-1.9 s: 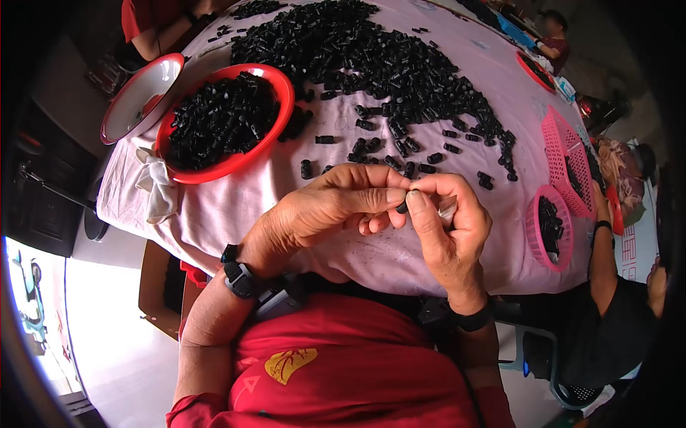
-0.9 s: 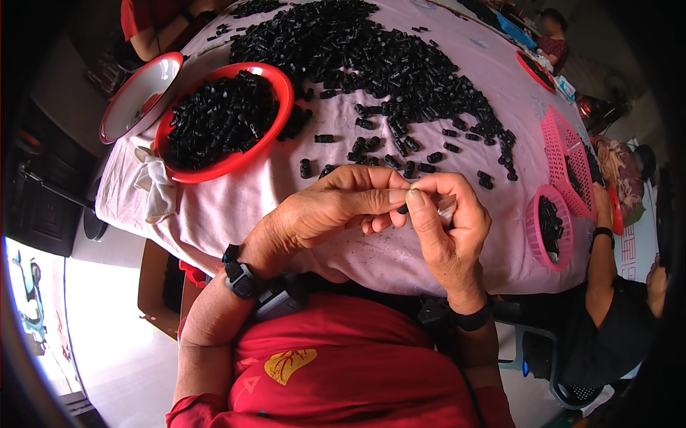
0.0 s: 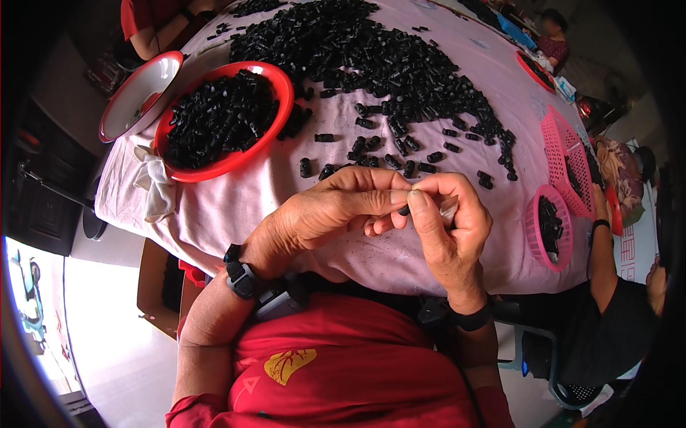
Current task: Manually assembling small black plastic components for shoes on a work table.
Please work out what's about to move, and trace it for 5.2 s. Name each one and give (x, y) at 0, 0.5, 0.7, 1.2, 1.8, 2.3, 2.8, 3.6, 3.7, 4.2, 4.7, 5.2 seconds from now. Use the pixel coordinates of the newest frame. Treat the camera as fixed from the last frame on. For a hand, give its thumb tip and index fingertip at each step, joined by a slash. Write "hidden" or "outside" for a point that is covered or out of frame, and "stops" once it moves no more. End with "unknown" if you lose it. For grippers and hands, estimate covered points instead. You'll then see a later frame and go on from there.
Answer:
small black plastic component: (405, 209) (405, 208) (405, 206) (406, 193) (407, 191) (408, 196) (407, 196) (410, 200) (411, 200) (412, 201) (410, 198) (406, 194)
small blade with white wrapped handle: (449, 210) (449, 209) (449, 208) (456, 206) (451, 212) (455, 210) (460, 210) (435, 209) (434, 210) (435, 212) (435, 211) (448, 213)
left hand: (404, 195)/(409, 207) (405, 194)/(410, 207) (403, 192)/(408, 205) (398, 181)/(404, 200) (394, 177)/(405, 197) (401, 177)/(412, 199) (400, 185)/(412, 197) (398, 192)/(414, 192) (400, 191)/(414, 193) (401, 194)/(414, 195) (400, 189)/(412, 190) (397, 180)/(413, 192)
right hand: (413, 196)/(419, 190) (413, 195)/(419, 190) (415, 193)/(420, 190) (425, 189)/(423, 179) (415, 192)/(418, 171) (422, 191)/(422, 178) (424, 191)/(427, 177) (385, 223)/(430, 209) (385, 224)/(430, 210) (382, 227)/(427, 212) (383, 223)/(426, 209) (415, 205)/(422, 183)

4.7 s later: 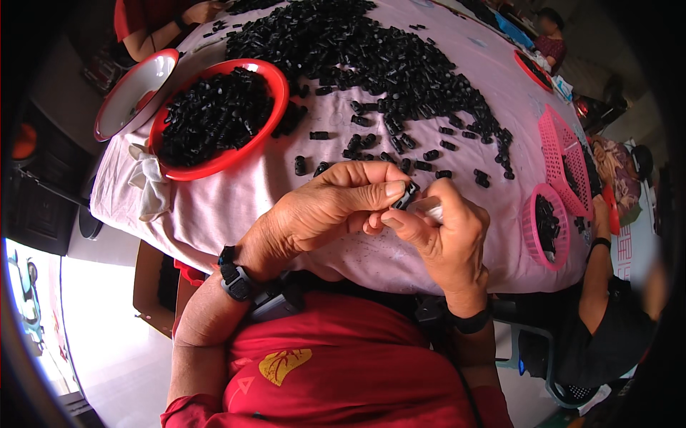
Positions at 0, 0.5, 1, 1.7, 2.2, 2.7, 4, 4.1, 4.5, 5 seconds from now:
small blade with white wrapped handle: (431, 210) (445, 211) (434, 214) (430, 202) (430, 203) (429, 204) (429, 206) (429, 206) (427, 206) (425, 209)
left hand: (396, 187)/(408, 188) (392, 178)/(409, 190) (390, 169)/(410, 169) (402, 185)/(424, 184) (398, 188)/(419, 185) stops
right hand: (378, 222)/(422, 207) (411, 203)/(418, 181) (394, 205)/(415, 193) (380, 214)/(422, 201) (380, 216)/(421, 200) (379, 217)/(420, 202) (379, 220)/(426, 206) (379, 220)/(426, 206) (376, 219)/(421, 205) (375, 221)/(417, 203)

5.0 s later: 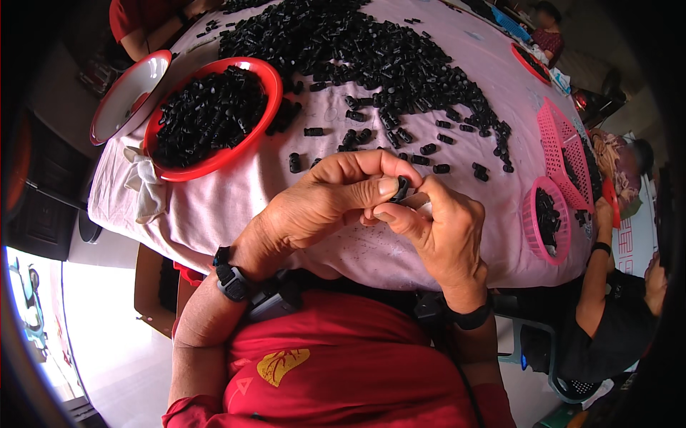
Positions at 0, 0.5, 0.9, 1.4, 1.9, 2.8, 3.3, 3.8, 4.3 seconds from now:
small blade with white wrapped handle: (421, 204) (437, 207) (439, 210) (435, 209) (428, 199) (426, 202) stops
left hand: (394, 182)/(414, 182) (386, 175)/(401, 172) (385, 167)/(404, 168) (381, 168)/(405, 171) (395, 184)/(414, 185) stops
right hand: (371, 217)/(414, 198) (400, 202)/(411, 176) (401, 195)/(414, 185) (387, 205)/(419, 189) (375, 213)/(423, 199) (373, 217)/(421, 201) (374, 216)/(425, 200) (373, 218)/(419, 199) (372, 217)/(417, 202)

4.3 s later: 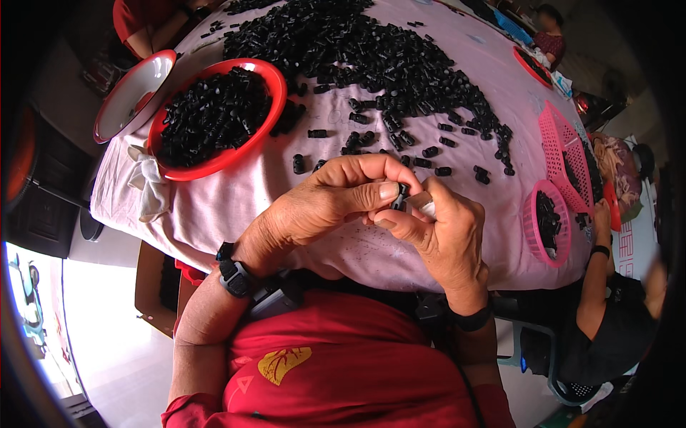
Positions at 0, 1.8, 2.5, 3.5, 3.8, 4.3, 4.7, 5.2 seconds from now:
small black plastic component: (400, 197) (399, 199) (399, 200) (398, 195) (395, 206) (404, 180) (397, 180) (401, 195)
small blade with white wrapped handle: (424, 204) (420, 212) (422, 209) (434, 211) (448, 209) (454, 207) (436, 217) (428, 204)
left hand: (397, 188)/(414, 192) (398, 191)/(413, 195) (397, 193)/(414, 194) (393, 189)/(411, 176) (397, 193)/(410, 180) (385, 169)/(405, 162) (387, 172)/(402, 174) (394, 186)/(410, 186)
right hand: (375, 218)/(419, 205) (370, 225)/(403, 209) (372, 222)/(415, 207) (386, 212)/(409, 196) (408, 195)/(411, 184) (417, 189)/(422, 181) (391, 206)/(413, 196) (376, 217)/(420, 202)

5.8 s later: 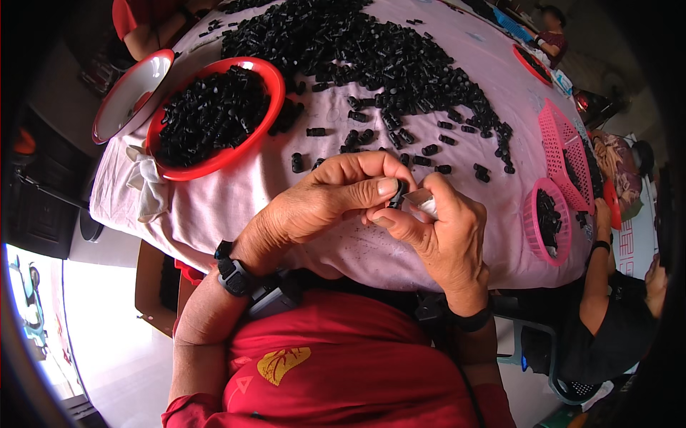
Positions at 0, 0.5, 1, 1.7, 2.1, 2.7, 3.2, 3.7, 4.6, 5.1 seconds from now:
small black plastic component: hidden hidden hidden (342, 181) (342, 181) (353, 165) (390, 194) (394, 198) stops
left hand: (395, 183)/(413, 185) (394, 185)/(411, 188) (391, 186)/(404, 190) (215, 79)/(237, 77) (305, 138)/(304, 133) (349, 152)/(355, 147) (383, 185)/(403, 172) (387, 199)/(408, 184) stops
right hand: (372, 219)/(420, 202) (371, 220)/(421, 208) (371, 215)/(412, 203) (391, 197)/(423, 203) (391, 195)/(423, 201) (374, 210)/(409, 202) (370, 217)/(402, 202) (368, 221)/(413, 198) stops

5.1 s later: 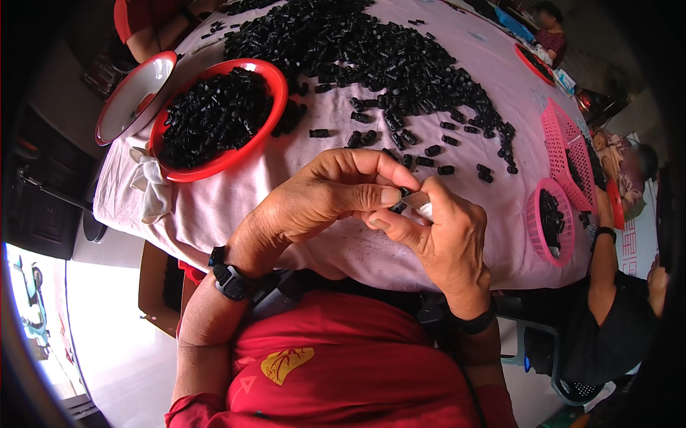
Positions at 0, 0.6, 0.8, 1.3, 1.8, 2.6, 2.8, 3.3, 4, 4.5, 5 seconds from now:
small blade with white wrapped handle: (421, 204) (421, 206) (422, 207) (434, 219) (444, 215) (437, 221) (440, 214) (428, 202) stops
small black plastic component: (400, 201) (401, 202) (401, 202) (400, 202) (410, 190) (404, 185) (404, 185) (406, 195) stops
left hand: (395, 198)/(413, 185) (396, 199)/(413, 186) (395, 199)/(413, 185) (394, 193)/(410, 177) (390, 187)/(406, 171) (392, 175)/(410, 176) (391, 178)/(409, 179) (397, 193)/(417, 187) (399, 195)/(417, 189) (399, 192)/(417, 189) (398, 190)/(418, 189)
right hand: (369, 222)/(420, 204) (370, 222)/(418, 203) (370, 222)/(416, 203) (385, 221)/(413, 181) (402, 205)/(421, 174) (398, 204)/(420, 192) (393, 208)/(423, 195) (377, 216)/(421, 201) (374, 219)/(419, 202) stops

